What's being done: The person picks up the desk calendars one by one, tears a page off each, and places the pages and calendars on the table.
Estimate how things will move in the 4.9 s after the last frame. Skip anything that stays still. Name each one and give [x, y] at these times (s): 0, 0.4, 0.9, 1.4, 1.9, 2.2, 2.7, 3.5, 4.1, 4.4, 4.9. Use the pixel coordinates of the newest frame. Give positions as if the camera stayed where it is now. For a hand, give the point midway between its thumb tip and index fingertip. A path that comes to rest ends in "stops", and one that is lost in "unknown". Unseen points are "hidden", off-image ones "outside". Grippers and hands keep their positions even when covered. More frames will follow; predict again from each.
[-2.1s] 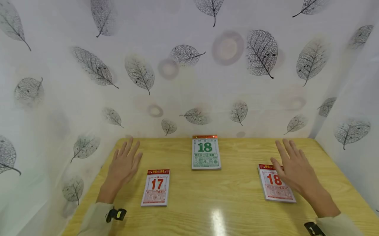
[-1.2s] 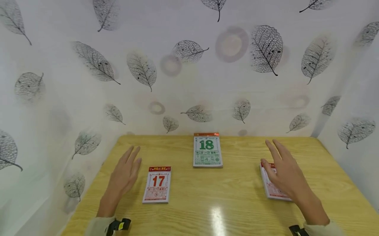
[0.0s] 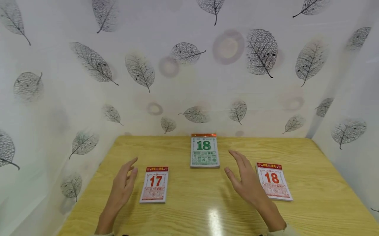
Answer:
left hand: [136, 163] [137, 167] [139, 171] [141, 174] [141, 176] [142, 177] [145, 179] [146, 187] [145, 185] [146, 184] [150, 183]
right hand: [228, 160] [216, 165] [199, 171] [185, 174] [176, 177] [173, 179] [165, 184] [163, 187] [163, 184] [164, 185] [168, 182]

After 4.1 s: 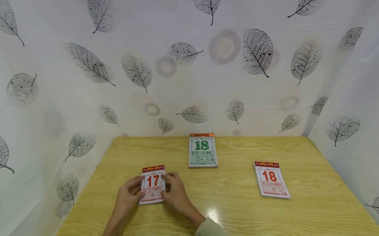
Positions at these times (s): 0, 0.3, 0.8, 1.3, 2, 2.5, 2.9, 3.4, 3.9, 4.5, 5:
small tear-off calendar with red header: [153, 185] [154, 185] [159, 184] [163, 182] [173, 178] [179, 176] [184, 173] [190, 170] [196, 168] [205, 166] [209, 164]
calendar page with red 17: [153, 186] [154, 186] [159, 185] [164, 184] [173, 180] [179, 178] [184, 175] [190, 172] [196, 170] [205, 168] [209, 166]
left hand: [143, 186] [144, 185] [148, 184] [153, 182] [163, 178] [169, 176] [172, 172] [179, 169] [185, 167] [194, 164] [196, 156]
right hand: [162, 185] [162, 185] [166, 182] [172, 180] [182, 177] [188, 174] [193, 173] [199, 170] [206, 169] [216, 166] [219, 163]

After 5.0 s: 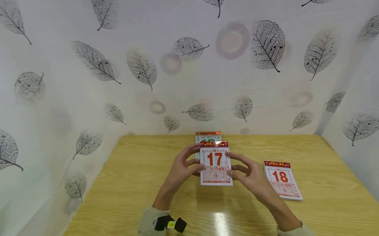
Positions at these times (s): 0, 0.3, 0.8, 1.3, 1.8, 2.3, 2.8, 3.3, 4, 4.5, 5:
small tear-off calendar with red header: [216, 164] [216, 165] [215, 166] [215, 165] [215, 165] [215, 166] [217, 166] [218, 167] [216, 168] stops
calendar page with red 17: [216, 166] [216, 167] [215, 168] [215, 167] [215, 167] [215, 167] [216, 167] [217, 167] [216, 162] [221, 158] [223, 153]
right hand: [227, 163] [228, 164] [226, 166] [225, 168] [214, 185] [214, 185] [215, 183] [216, 181] [224, 171] [231, 158] [227, 159]

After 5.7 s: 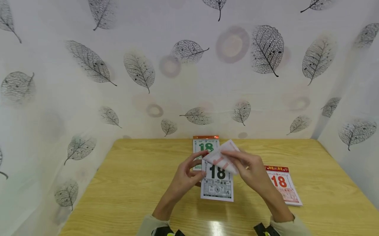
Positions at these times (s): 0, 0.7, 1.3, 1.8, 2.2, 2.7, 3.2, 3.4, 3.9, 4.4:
calendar page with red 17: [224, 157] [225, 157] [228, 156] [231, 155] [231, 156] [233, 155] [236, 154] [237, 154] [240, 153] [246, 150]
right hand: [226, 157] [228, 154] [232, 153] [235, 151] [236, 152] [239, 151] [243, 148] [243, 149] [247, 148] [253, 145]

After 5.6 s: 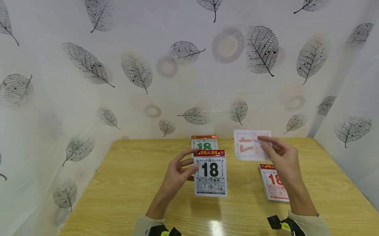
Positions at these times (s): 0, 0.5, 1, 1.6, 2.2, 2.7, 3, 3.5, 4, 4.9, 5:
small tear-off calendar with red header: [210, 173] [202, 176] [180, 175] [162, 180] [147, 184] [142, 188] [139, 190] [136, 191] stops
calendar page with red 17: [253, 145] [248, 148] [236, 162] [215, 171] [191, 169] [177, 170] [170, 174] [162, 183] [163, 188] [162, 192] [162, 192]
left hand: [197, 159] [190, 160] [170, 163] [151, 168] [138, 170] [133, 174] [130, 176] [129, 178] [128, 180] stops
right hand: [261, 141] [259, 145] [246, 153] [223, 161] [196, 163] [178, 165] [171, 170] [164, 190] [161, 202] [159, 210] [159, 208]

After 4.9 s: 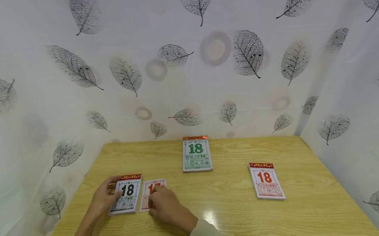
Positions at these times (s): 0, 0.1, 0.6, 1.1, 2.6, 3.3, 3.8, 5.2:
left hand: [120, 186] [121, 185] [121, 176] [135, 170] [175, 157] [181, 154] [185, 158] [186, 164]
right hand: [150, 212] [151, 211] [152, 201] [162, 190] [203, 159] [207, 156] [209, 157] [210, 163]

